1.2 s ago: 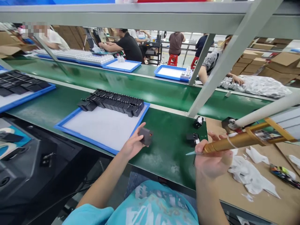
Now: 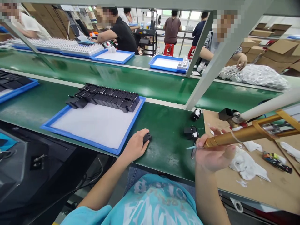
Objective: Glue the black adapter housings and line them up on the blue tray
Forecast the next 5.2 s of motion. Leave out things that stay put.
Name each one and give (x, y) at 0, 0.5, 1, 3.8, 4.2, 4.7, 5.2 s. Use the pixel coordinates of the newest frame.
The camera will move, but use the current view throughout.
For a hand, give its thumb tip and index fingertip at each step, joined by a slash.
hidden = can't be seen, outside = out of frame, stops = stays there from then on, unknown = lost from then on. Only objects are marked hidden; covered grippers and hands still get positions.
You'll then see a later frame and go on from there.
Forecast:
gold glue dispenser gun: (260, 129) (260, 129) (259, 129) (266, 131) (271, 135) (267, 133) (260, 129)
black adapter housing: (147, 137) (151, 135) (153, 139) hidden (91, 104) stops
black adapter housing: (191, 133) (191, 133) (191, 133) (191, 133) (193, 133) (162, 141) (159, 141)
left hand: (149, 142)/(150, 132) (149, 142)/(149, 135) (151, 146)/(151, 139) unknown
right hand: (235, 145)/(221, 131) (234, 145)/(221, 133) (234, 144)/(223, 132) (239, 147)/(227, 135) (242, 152)/(232, 139) (235, 150)/(224, 138) (228, 146)/(217, 135)

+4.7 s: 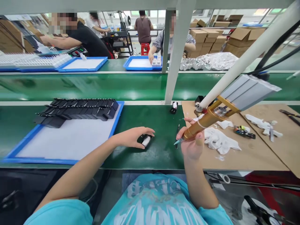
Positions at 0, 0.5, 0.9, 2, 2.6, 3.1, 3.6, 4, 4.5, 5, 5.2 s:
gold glue dispenser gun: (217, 111) (211, 109) (194, 106) (190, 110) (198, 109) (201, 109) (203, 108) stops
black adapter housing: (145, 140) (143, 141) (147, 146) (150, 147) (144, 143) (147, 143) (146, 144) (145, 145) (142, 150) (142, 151) (139, 151)
left hand: (145, 148)/(156, 133) (149, 145)/(143, 133) (152, 149)/(151, 138) (156, 149)/(155, 140) (149, 145)/(148, 133) (147, 145)/(151, 131) (150, 142)/(152, 138) (143, 136)/(146, 134) (138, 141)/(145, 138) (137, 145)/(142, 140) (135, 148)/(141, 141)
right hand: (198, 132)/(191, 124) (191, 130)/(184, 123) (176, 128)/(170, 116) (170, 131)/(162, 123) (184, 130)/(175, 121) (187, 129)/(180, 120) (188, 128)/(182, 120) (188, 128)/(182, 121) (190, 127)/(184, 119) stops

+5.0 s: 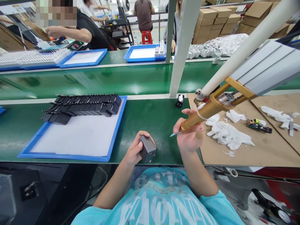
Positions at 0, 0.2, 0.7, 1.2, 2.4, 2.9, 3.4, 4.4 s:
gold glue dispenser gun: (220, 102) (219, 101) (215, 106) (210, 109) (230, 103) (229, 108) (229, 110) (238, 105)
black adapter housing: (147, 149) (145, 149) (68, 118) (66, 117) hidden (64, 119) stops
black adapter housing: (180, 101) (180, 101) (180, 101) (180, 101) (180, 101) (180, 101) (169, 105) (146, 138)
left hand: (142, 142)/(147, 136) (140, 145)/(146, 138) (75, 117)/(70, 113) (71, 120)/(57, 112) (79, 127)/(72, 113) (167, 99)/(179, 97) (170, 108)/(171, 104) (149, 140)/(149, 133)
right hand: (201, 124)/(193, 113) (200, 124)/(193, 113) (200, 124)/(190, 111) (200, 123)/(192, 110) (211, 126)/(201, 115) (216, 128)/(207, 119) (219, 129)/(209, 121) (212, 132)/(201, 119)

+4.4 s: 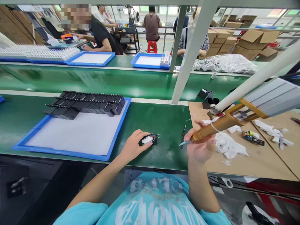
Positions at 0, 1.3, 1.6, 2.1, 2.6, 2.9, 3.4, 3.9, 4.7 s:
gold glue dispenser gun: (237, 115) (238, 116) (233, 116) (227, 114) (215, 110) (215, 111) (211, 110) (211, 109) (231, 73)
black adapter housing: (148, 140) (150, 142) (149, 139) (146, 144) (150, 147) (151, 148) (154, 147) (156, 144) (146, 136)
left hand: (151, 143)/(151, 136) (158, 147)/(164, 138) (156, 143)/(155, 131) (149, 147)/(147, 136) (154, 151)/(152, 143) (155, 151)/(153, 144) (159, 149)/(157, 143) (160, 147)/(157, 140) (150, 138)/(147, 132)
right hand: (213, 138)/(203, 126) (212, 137)/(203, 125) (212, 137)/(202, 124) (202, 134)/(196, 122) (188, 132)/(178, 116) (189, 133)/(178, 123) (185, 132)/(174, 116) (187, 134)/(178, 120) (189, 114)/(207, 102)

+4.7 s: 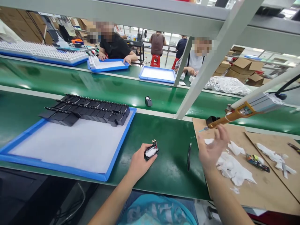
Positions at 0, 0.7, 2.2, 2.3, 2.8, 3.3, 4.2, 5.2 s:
black adapter housing: (151, 152) (153, 154) (157, 160) (157, 161) (158, 161) (158, 161) (154, 158) (161, 155)
black adapter housing: (148, 101) (144, 101) (162, 125) stops
black tweezers: (189, 157) hidden (179, 177) (179, 177) (178, 179) (177, 180) (193, 166) (203, 169)
left hand: (155, 155)/(152, 148) (155, 157)/(155, 148) (162, 165)/(158, 154) (162, 165)/(158, 154) (162, 166)/(158, 154) (161, 167)/(159, 155) (159, 164)/(156, 154) (159, 159)/(166, 147)
right hand: (200, 134)/(220, 125) (144, 103)/(143, 98) (166, 175)/(167, 177) (167, 176)/(168, 178) (165, 177)/(166, 178) (166, 176)/(168, 177) (185, 164)/(186, 162) (190, 165)/(192, 164)

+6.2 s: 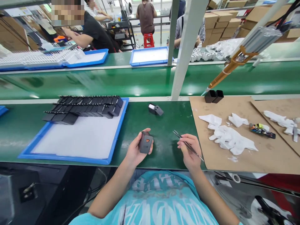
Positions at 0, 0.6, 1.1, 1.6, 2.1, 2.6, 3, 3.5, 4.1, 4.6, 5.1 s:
black adapter housing: (146, 143) (135, 147) (143, 141) (150, 143) (150, 143) (159, 151) (157, 156) (162, 149) (159, 149) (150, 145) (110, 131)
black adapter housing: (155, 109) (155, 109) (155, 109) (155, 109) (156, 109) (146, 110) stops
black tweezers: (188, 146) (179, 146) (178, 137) stops
left hand: (142, 132)/(150, 131) (127, 139)/(135, 134) (142, 138)/(142, 131) (151, 150)/(148, 130) (150, 113)/(155, 103) (146, 114)/(146, 108) (146, 114)/(145, 108) (168, 161)/(168, 134) (166, 155)/(158, 137) (147, 150)/(149, 131) (113, 134)/(109, 127)
right hand: (182, 144)/(180, 142) (176, 144)/(169, 142) (183, 144)/(172, 138) (154, 148)/(150, 139) (150, 147)/(147, 141) (160, 158)/(155, 151) (159, 161)/(154, 153) (166, 139)/(158, 141) (162, 140)/(155, 143) (151, 153)/(148, 144) (162, 152)/(157, 147)

